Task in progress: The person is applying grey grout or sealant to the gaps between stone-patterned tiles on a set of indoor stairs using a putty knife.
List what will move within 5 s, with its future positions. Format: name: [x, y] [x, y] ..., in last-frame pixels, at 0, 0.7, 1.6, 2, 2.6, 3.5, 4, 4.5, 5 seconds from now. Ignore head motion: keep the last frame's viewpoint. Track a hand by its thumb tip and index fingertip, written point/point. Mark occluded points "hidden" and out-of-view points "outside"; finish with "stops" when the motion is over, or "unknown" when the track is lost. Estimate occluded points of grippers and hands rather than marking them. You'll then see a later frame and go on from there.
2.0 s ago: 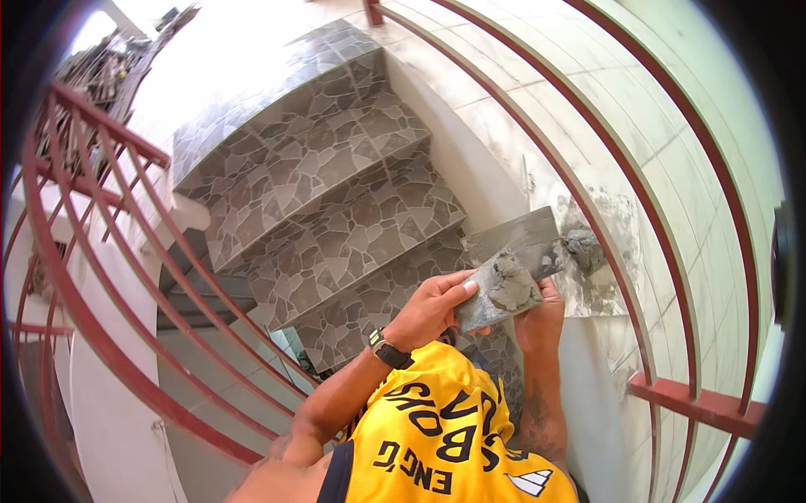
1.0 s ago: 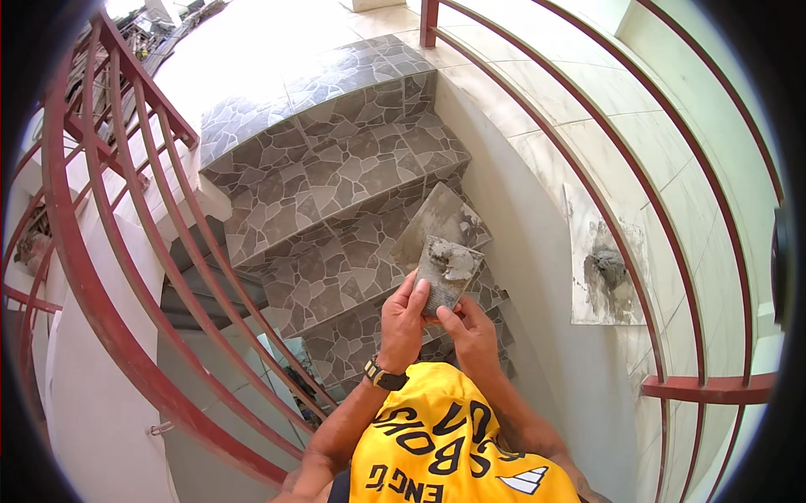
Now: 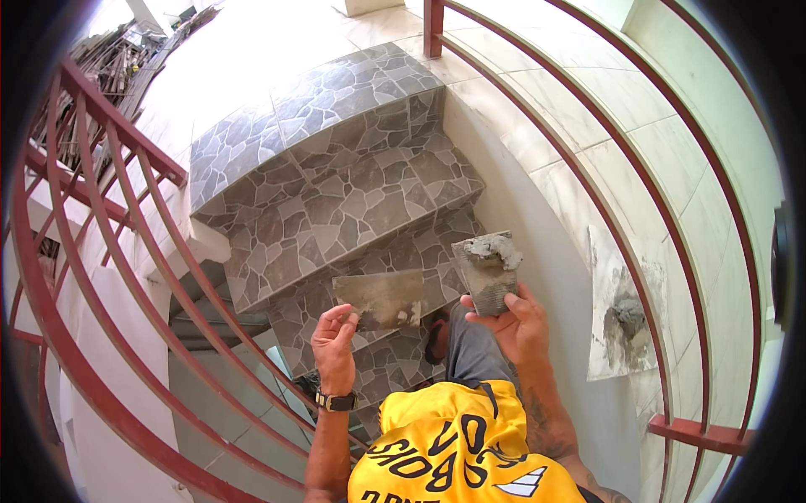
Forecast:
flat metal putty blade: [378, 299] [417, 151] [442, 78] [463, 69] [472, 73] [431, 72] [406, 51] [318, 63] [290, 104]
small rubber grout pad: [489, 272] [543, 95] [487, 32] [515, 58] [537, 84] [553, 131] [541, 103] [444, 71] [415, 64]
left hand: [351, 318]/[343, 300] [378, 121]/[392, 125] [413, 47]/[423, 50] [432, 38]/[432, 40] [443, 43]/[440, 42] [398, 48]/[411, 45] [377, 33]/[386, 43] [303, 56]/[310, 55] [277, 100]/[283, 99]
right hand: [510, 294]/[495, 273] [571, 116]/[550, 105] [530, 65]/[508, 10] [558, 93]/[534, 37] [571, 125]/[555, 73] [579, 140]/[558, 127] [557, 105]/[545, 100] [450, 73]/[453, 70] [418, 63]/[425, 62]

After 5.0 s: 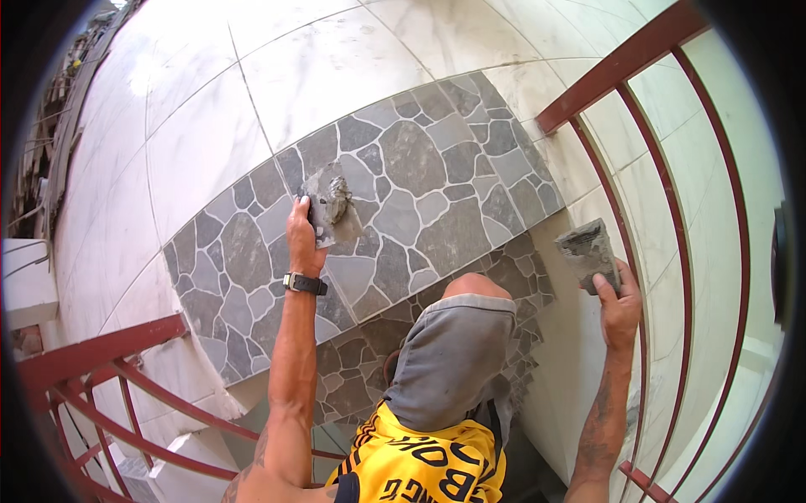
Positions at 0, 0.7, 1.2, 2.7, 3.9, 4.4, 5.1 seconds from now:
flat metal putty blade: [332, 207] [333, 211] [332, 204] [267, 310] [296, 279] [272, 287] [297, 340]
small rubber grout pad: [588, 257] [610, 224] [450, 174] [345, 253] [327, 220] [375, 174] [423, 83]
left hand: [306, 199]/[316, 195] [310, 202]/[316, 194] [309, 195]/[320, 186] [215, 317]/[225, 292] [248, 273]/[260, 254] [225, 286]/[234, 265] [252, 343]/[248, 318]
right hand: [600, 278]/[600, 259] [622, 247]/[626, 221] [479, 186]/[450, 162] [386, 250]/[340, 240] [384, 226]/[316, 224] [400, 156]/[385, 161] [440, 86]/[435, 78]

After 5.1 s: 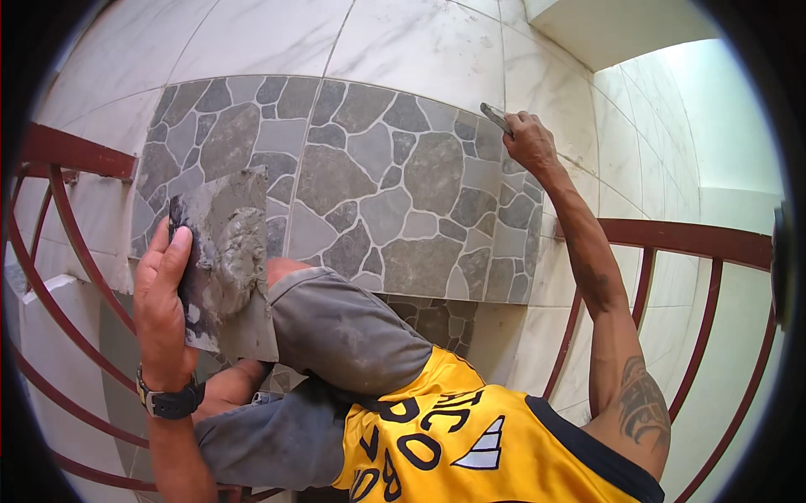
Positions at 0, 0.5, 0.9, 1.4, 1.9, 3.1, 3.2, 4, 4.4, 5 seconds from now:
flat metal putty blade: [227, 264] [240, 261] [238, 263] [248, 260] [239, 252] [249, 232] [251, 228] [273, 234] [264, 219] [240, 251]
small rubber grout pad: [496, 119] [497, 123] [485, 111] [459, 114] [493, 102] [446, 99] [439, 97] [332, 198] [385, 198] [448, 83]
left hand: [181, 238]/[194, 208] [188, 222]/[207, 199] [194, 228]/[209, 199] [200, 215]/[224, 197] [197, 215]/[218, 192] [203, 199]/[224, 187] [208, 195]/[230, 184] [231, 192]/[253, 177] [218, 187]/[240, 177] [200, 218]/[219, 198]
right hand: [507, 133]/[508, 123] [514, 136]/[513, 127] [503, 129]/[498, 121] [471, 131]/[469, 124] [499, 107]/[507, 106] [461, 114]/[454, 99] [463, 119]/[449, 98] [415, 198]/[335, 192] [451, 190]/[386, 180] [459, 94]/[464, 87]

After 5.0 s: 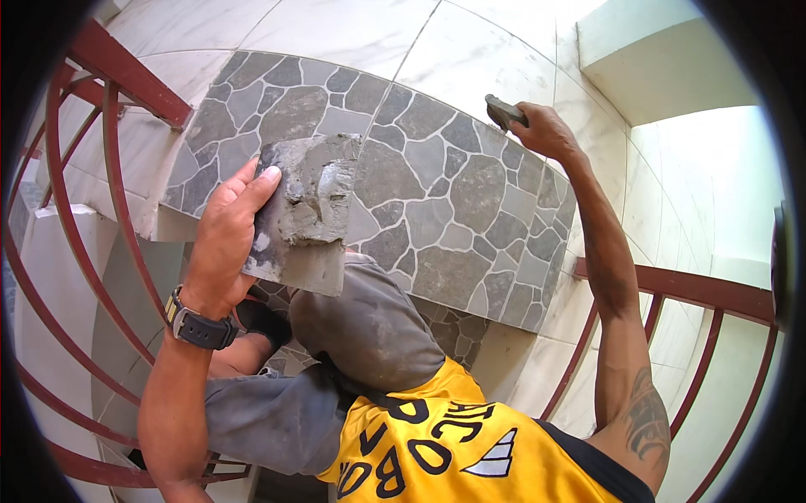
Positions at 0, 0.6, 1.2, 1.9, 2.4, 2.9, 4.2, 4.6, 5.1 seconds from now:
flat metal putty blade: [304, 211] [315, 214] [311, 218] [284, 227] [280, 222] [286, 219] [275, 220] [285, 202] [254, 189]
small rubber grout pad: [505, 113] [471, 110] [440, 86] [494, 132] [435, 78] [423, 76] [469, 110] [390, 67] [411, 78]
left hand: [276, 168]/[294, 158] [280, 165]/[302, 157] [272, 164]/[299, 161] [242, 169]/[268, 159] [229, 175]/[256, 158] [240, 166]/[267, 151] [231, 162]/[260, 150] [230, 160]/[256, 143] [215, 152]/[238, 137]
right hand: [513, 125]/[517, 119] [475, 124]/[480, 116] [440, 99]/[449, 96] [500, 110]/[513, 126] [426, 71]/[433, 74] [424, 91]/[428, 88] [455, 85]/[469, 94] [370, 57]/[377, 63] [426, 78]/[418, 72]

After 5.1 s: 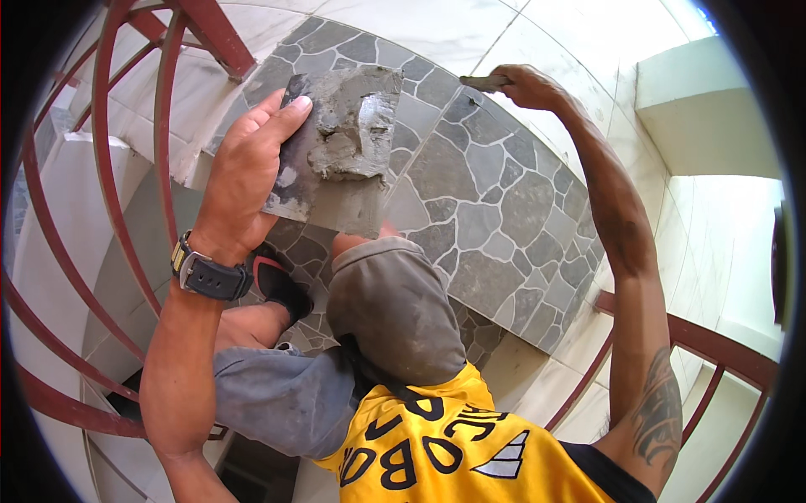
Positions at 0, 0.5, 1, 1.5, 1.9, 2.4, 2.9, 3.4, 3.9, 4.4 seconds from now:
flat metal putty blade: [338, 148] [344, 151] [359, 153] [374, 158] [376, 165] [342, 168] [343, 165] [341, 174] [338, 179] [356, 177]
small rubber grout pad: [485, 83] [486, 102] [585, 188] [605, 201] [612, 203] [619, 202] [618, 217] [603, 218] [595, 209] [592, 206]
left hand: [308, 98]/[329, 92] [321, 104]/[328, 93] [342, 111]/[343, 102] [355, 109]/[368, 106] [359, 116]/[359, 109] [325, 117]/[320, 110] [317, 119]/[319, 112] [319, 124]/[318, 115] [321, 126]/[320, 117] [338, 128]/[339, 120]
right hand: [501, 86]/[493, 79] [511, 102]/[487, 98] [606, 195]/[590, 192] [619, 211]/[608, 196] [617, 213]/[617, 208] [624, 214]/[624, 208] [623, 230]/[622, 223] [608, 234]/[608, 226] [607, 226]/[605, 218] [594, 216]/[596, 209]

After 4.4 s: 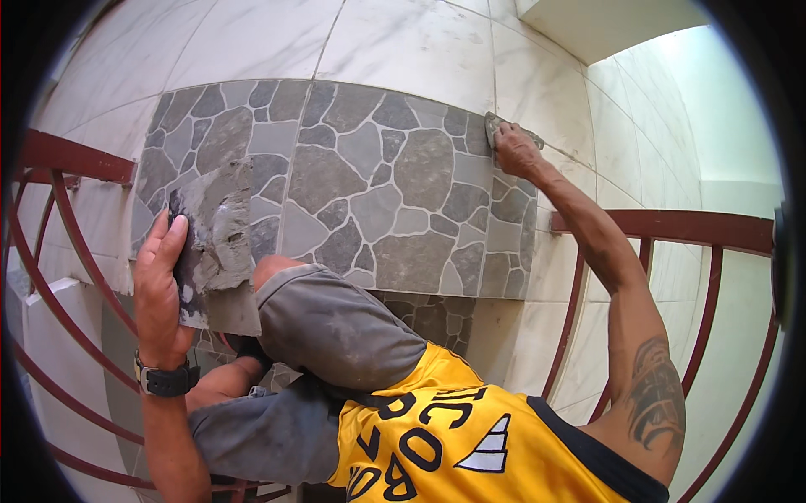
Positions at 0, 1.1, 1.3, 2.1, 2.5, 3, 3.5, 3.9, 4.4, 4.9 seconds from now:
flat metal putty blade: [214, 249] [203, 276] [223, 266] [249, 210] [257, 204] [266, 208] [230, 256] [203, 264] stops
small rubber grout pad: [501, 131] [515, 126] [492, 112] [374, 143] [304, 214] [394, 171] [562, 128] [570, 134] [557, 126] [543, 122]
left hand: [173, 227]/[184, 207] [156, 252]/[171, 226] [176, 238]/[193, 210] [211, 189]/[226, 180] [224, 177]/[244, 161] [224, 199]/[231, 174] [185, 236]/[204, 209] [158, 248]/[175, 223] unknown
right hand: [507, 141]/[507, 133] [508, 117]/[522, 124] [484, 109]/[499, 114] [411, 183]/[407, 135] [351, 239]/[327, 217] [436, 187]/[419, 163] [575, 128]/[565, 123] [568, 132]/[556, 130] [550, 126]/[550, 142] [537, 128]/[537, 129]

